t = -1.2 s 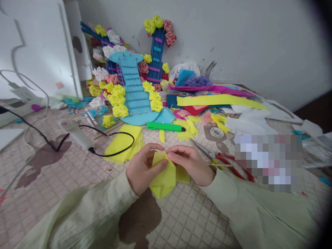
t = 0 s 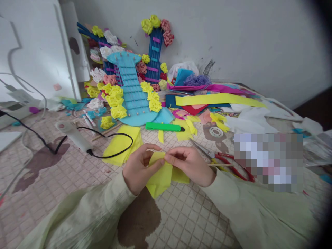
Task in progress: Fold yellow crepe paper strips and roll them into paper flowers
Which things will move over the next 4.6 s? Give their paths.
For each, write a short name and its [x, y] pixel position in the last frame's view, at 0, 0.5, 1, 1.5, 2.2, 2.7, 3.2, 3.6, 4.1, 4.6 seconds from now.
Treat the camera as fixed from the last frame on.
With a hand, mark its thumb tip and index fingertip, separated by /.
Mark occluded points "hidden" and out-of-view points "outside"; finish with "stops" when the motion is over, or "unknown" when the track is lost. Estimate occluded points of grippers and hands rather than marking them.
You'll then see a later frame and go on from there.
yellow crepe paper piece: [159, 176] [159, 176] [162, 177] [165, 177] [165, 179] [165, 181] [166, 181] [165, 181] [167, 176] [167, 167]
left hand: [166, 160]/[160, 151] [165, 158]/[158, 149] [159, 156]/[155, 156] [163, 158]/[163, 156] [165, 163]/[164, 157] [165, 162]/[164, 155] [166, 163]/[164, 156] [166, 163]/[164, 155] [163, 160]/[160, 149] [168, 163]/[165, 162]
right hand: [165, 158]/[164, 160] [165, 159]/[163, 163] [165, 157]/[165, 159] [167, 157]/[166, 159] [165, 158]/[165, 160] [165, 158]/[164, 162] [164, 157]/[165, 162] [164, 159]/[164, 162] [166, 158]/[168, 161] [172, 146]/[170, 149]

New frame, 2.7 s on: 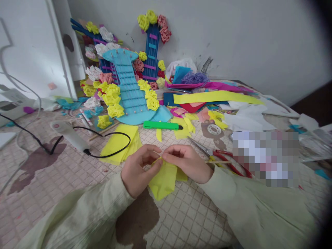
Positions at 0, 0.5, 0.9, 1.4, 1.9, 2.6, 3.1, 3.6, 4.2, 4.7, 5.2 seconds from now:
yellow crepe paper piece: [163, 179] [164, 179] [163, 179] [165, 175] [164, 165] [152, 146] [153, 155] [156, 157] [165, 156] [167, 155] [168, 163]
yellow crepe paper piece: [182, 176] [182, 176] [182, 176] [182, 176] [182, 176] [167, 156] [175, 135] stops
thin wooden skewer: [211, 162] [211, 162] [210, 162] [211, 162] [215, 162] [215, 158] [176, 162] [191, 151] [210, 137] stops
left hand: [163, 160]/[162, 154] [164, 162]/[162, 154] [164, 162]/[162, 153] [161, 159]/[157, 147] [166, 161]/[162, 161] [154, 148]/[151, 145] [157, 152]/[153, 153] [160, 153]/[159, 151] [154, 149]/[153, 140] [156, 164]/[157, 161] [160, 171]/[161, 171]
right hand: [162, 156]/[162, 160] [161, 156]/[163, 161] [162, 157]/[162, 161] [163, 156]/[166, 159] [169, 144]/[167, 148] [174, 149]/[174, 150] [183, 167]/[179, 161] [190, 137]/[186, 136] [181, 155]/[178, 157] [183, 154]/[179, 157] [184, 166]/[179, 166]

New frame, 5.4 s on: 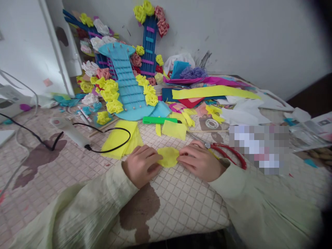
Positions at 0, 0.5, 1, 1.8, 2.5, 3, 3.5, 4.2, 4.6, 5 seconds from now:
right hand: [182, 160]/[179, 163] [181, 160]/[179, 162] [178, 161]/[180, 162] [178, 161]/[180, 163] [177, 161]/[182, 164] [178, 160]/[182, 165] [178, 160]/[183, 164] [179, 161]/[182, 163] [174, 164]/[170, 169] [183, 161]/[181, 168]

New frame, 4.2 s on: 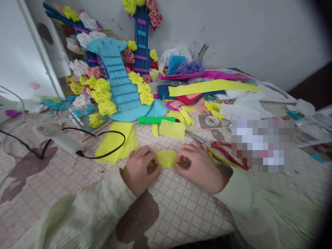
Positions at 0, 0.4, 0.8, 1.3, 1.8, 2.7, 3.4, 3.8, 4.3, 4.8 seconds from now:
yellow crepe paper piece: [167, 158] [166, 158] [168, 159] [168, 160] [169, 169] [157, 158] [166, 157] stops
left hand: [158, 165]/[156, 166] [158, 165]/[156, 164] [158, 165]/[156, 164] [151, 165]/[154, 164] [154, 165]/[153, 163] [159, 157]/[162, 153] [159, 165]/[158, 160] [157, 163]/[158, 160] [158, 163]/[157, 165] [161, 166]/[158, 167]
right hand: [178, 163]/[181, 165] [173, 167]/[169, 172] [183, 163]/[180, 171] [185, 161]/[182, 170] [161, 162]/[162, 159] [173, 151]/[166, 153] [179, 155]/[177, 157] [179, 157]/[177, 159] [178, 159]/[179, 160] [179, 159]/[179, 161]

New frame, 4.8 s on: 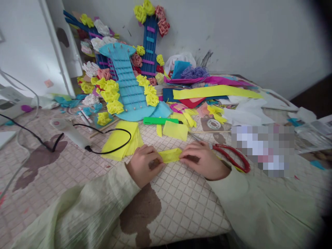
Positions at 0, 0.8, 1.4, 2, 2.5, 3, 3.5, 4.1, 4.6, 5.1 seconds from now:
left hand: [164, 164]/[162, 165] [163, 160]/[159, 164] [162, 161]/[159, 164] [163, 160]/[160, 162] [162, 160]/[159, 159] [163, 160]/[171, 158] [167, 160]/[170, 157] [163, 155]/[168, 155] [164, 158]/[168, 157] [164, 157]/[168, 151]
right hand: [181, 159]/[181, 161] [181, 158]/[182, 160] [180, 157]/[182, 160] [180, 158]/[181, 158] [179, 161]/[170, 168] [183, 162]/[178, 162] [177, 154]/[174, 155] [175, 154]/[174, 151] [175, 157]/[173, 154] [176, 156]/[173, 151]

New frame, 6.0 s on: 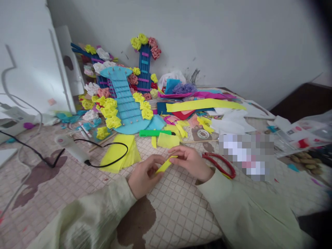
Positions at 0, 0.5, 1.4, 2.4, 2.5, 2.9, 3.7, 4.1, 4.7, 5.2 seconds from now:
yellow crepe paper piece: [165, 166] [167, 166] [151, 134] [146, 138] [146, 138] stops
yellow crepe paper piece: [169, 141] [169, 141] [169, 141] [169, 141] [169, 141] [168, 142] [157, 148] [157, 144] [152, 146] [153, 147]
green marker pen: [157, 133] [157, 133] [148, 133] [151, 128] [150, 129] [155, 130] stops
left hand: [162, 173]/[165, 161] [165, 171]/[172, 168] [147, 143]/[152, 139] [146, 142]/[147, 137] [146, 142]/[146, 137] [147, 142]/[149, 141] [152, 148]/[151, 154] [147, 145]/[149, 145] [144, 144]/[139, 134] [145, 144]/[141, 135]
right hand: [170, 161]/[168, 153] [170, 157]/[169, 150] [157, 134]/[155, 131] [154, 132]/[153, 129] [153, 135]/[152, 131] [171, 129]/[170, 131] [164, 146]/[160, 143] [168, 139]/[165, 135] [171, 135]/[172, 138] [177, 129]/[175, 129]

